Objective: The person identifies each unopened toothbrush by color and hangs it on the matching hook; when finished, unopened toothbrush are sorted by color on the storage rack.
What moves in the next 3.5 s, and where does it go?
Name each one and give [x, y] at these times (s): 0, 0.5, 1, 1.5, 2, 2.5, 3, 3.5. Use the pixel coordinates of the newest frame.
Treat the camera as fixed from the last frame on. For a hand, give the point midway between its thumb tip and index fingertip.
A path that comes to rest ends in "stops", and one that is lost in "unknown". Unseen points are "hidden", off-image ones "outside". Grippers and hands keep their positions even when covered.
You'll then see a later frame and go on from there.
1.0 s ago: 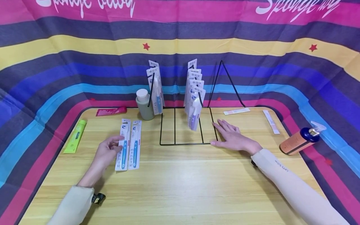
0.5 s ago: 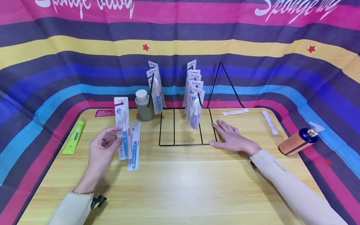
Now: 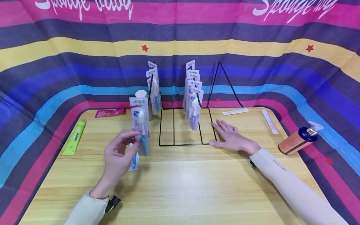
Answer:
blue toothbrush in white blister pack: [141, 127] [150, 122] [154, 103] [155, 99] stops
blue toothbrush in white blister pack: [134, 147] [134, 147] [134, 147] [134, 147] [134, 147] [134, 147] [135, 144] [135, 130]
left hand: [136, 139] [145, 133] [151, 111] [143, 113] [128, 133] [131, 142] [131, 142] [131, 136]

